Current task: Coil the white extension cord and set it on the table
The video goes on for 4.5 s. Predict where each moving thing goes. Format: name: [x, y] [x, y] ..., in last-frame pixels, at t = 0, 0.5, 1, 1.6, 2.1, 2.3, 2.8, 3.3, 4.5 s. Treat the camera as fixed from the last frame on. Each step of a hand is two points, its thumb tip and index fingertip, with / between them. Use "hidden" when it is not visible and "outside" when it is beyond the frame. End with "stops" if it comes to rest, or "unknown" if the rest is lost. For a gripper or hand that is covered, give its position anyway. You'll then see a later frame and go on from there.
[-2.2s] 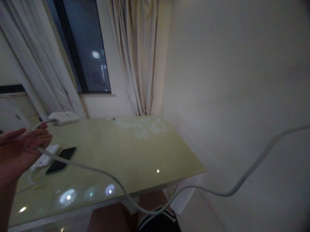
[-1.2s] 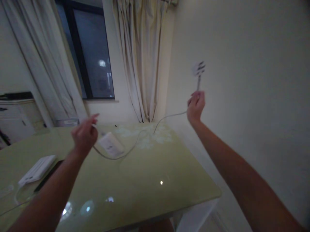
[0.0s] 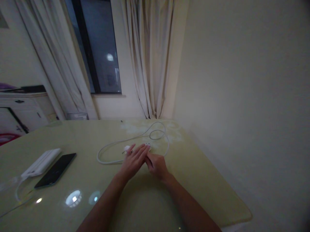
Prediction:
white extension cord: [144, 140] [141, 146] [143, 147] [143, 149] [142, 146] [139, 146] [138, 153] [137, 154] [128, 153]
left hand: [143, 156]/[146, 149] [104, 141]/[108, 145] [126, 141]/[130, 146] [147, 155]/[149, 150] [144, 151]/[146, 152] [134, 145]/[138, 147] [105, 141]/[109, 143] [108, 139]/[110, 145] [88, 141]/[86, 151]
right hand: [144, 156]/[144, 156] [148, 150]/[151, 151] [149, 149]/[150, 153] [145, 153]/[146, 153] [147, 154]/[145, 152] [145, 156]/[140, 150] [143, 160]/[146, 161] [144, 163]/[142, 162] [140, 158]/[146, 163]

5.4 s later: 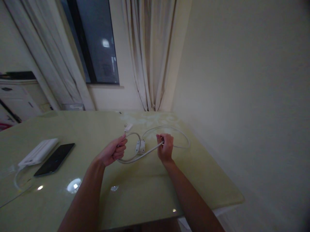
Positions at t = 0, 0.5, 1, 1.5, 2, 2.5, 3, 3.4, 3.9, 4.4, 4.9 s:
white extension cord: [141, 146] [140, 146] [139, 140] [146, 140] [146, 143] [133, 139] [140, 140] [132, 143] [147, 150] [148, 151] [107, 148]
left hand: [126, 136]/[119, 146] [104, 128]/[105, 140] [109, 134]/[114, 146] [127, 133]/[127, 145] [133, 134]/[140, 141] [107, 131]/[114, 136] [115, 131]/[121, 142] [104, 130]/[104, 141] [143, 142]/[144, 152] [143, 142]/[140, 149] [63, 142]/[69, 150]
right hand: [158, 136]/[158, 138] [153, 138]/[158, 142] [151, 145]/[152, 147] [145, 148]/[143, 144] [141, 150]/[137, 151] [141, 151]/[137, 149] [136, 161]/[137, 158] [150, 149]/[158, 149] [156, 138]/[156, 139] [160, 138]/[157, 133] [152, 152]/[160, 149]

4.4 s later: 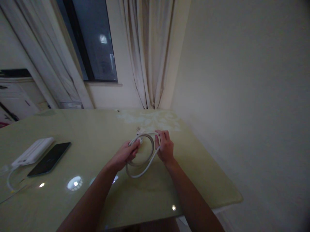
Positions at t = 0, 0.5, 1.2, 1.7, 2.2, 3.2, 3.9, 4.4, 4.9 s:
white extension cord: [145, 150] [102, 147] [137, 144] [143, 153] [121, 147] [138, 144] [114, 145] [129, 142] [132, 135]
left hand: [140, 141]/[136, 148] [57, 141]/[63, 149] [126, 133]/[122, 141] [143, 150]/[146, 156] [91, 132]/[93, 142] [121, 131]/[125, 134] [75, 134]/[88, 139] [107, 129]/[106, 137] [135, 136]/[133, 145]
right hand: [158, 137]/[155, 131] [149, 151]/[157, 148] [163, 129]/[164, 137] [154, 133]/[156, 136] [167, 128]/[166, 134] [166, 131]/[162, 131] [130, 166]/[132, 162] [146, 139]/[151, 146] [145, 143]/[141, 141]

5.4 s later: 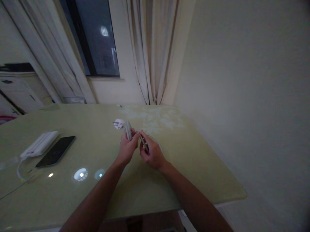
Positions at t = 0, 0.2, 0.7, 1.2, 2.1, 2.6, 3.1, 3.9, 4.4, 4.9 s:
white extension cord: [131, 132] [120, 137] [137, 136] [127, 133] [126, 131] [140, 137] [138, 140] [170, 130] [179, 127] [179, 127]
left hand: [141, 132]/[136, 132] [112, 123]/[110, 128] [137, 130]/[142, 130] [98, 124]/[106, 127] [95, 123]/[99, 132] [123, 130]/[119, 139] [134, 137]/[125, 151] [145, 140]/[144, 141] [147, 142]/[148, 143] [144, 149]/[147, 149]
right hand: [141, 149]/[139, 132] [134, 154]/[134, 147] [133, 152]/[138, 145] [135, 151]/[143, 150] [146, 140]/[144, 141] [151, 134]/[157, 128] [140, 143]/[141, 139] [179, 126]/[181, 124] [188, 125]/[192, 123] [144, 149]/[145, 148]

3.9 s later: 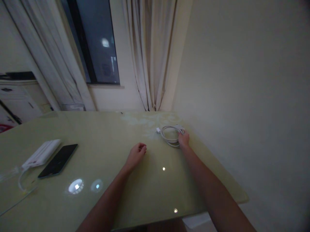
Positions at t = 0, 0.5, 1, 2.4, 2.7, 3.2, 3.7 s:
white extension cord: [171, 136] [179, 132] [180, 132] [179, 129] [167, 135] [153, 140] [138, 141]
left hand: [147, 146]/[146, 147] [149, 149]/[150, 150] [146, 155]/[150, 155] [146, 149]/[149, 148] [147, 147]/[148, 150] [146, 144]/[145, 146] [122, 138]/[122, 139]
right hand: [179, 131]/[181, 129] [188, 131]/[191, 129] [147, 155]/[147, 155] [173, 134]/[176, 133] [159, 143]/[159, 143] [141, 155]/[142, 151] [149, 141]/[147, 155]

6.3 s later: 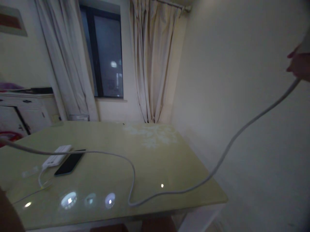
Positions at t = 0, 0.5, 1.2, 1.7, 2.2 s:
white extension cord: hidden hidden [139, 133] [140, 141] [137, 145]

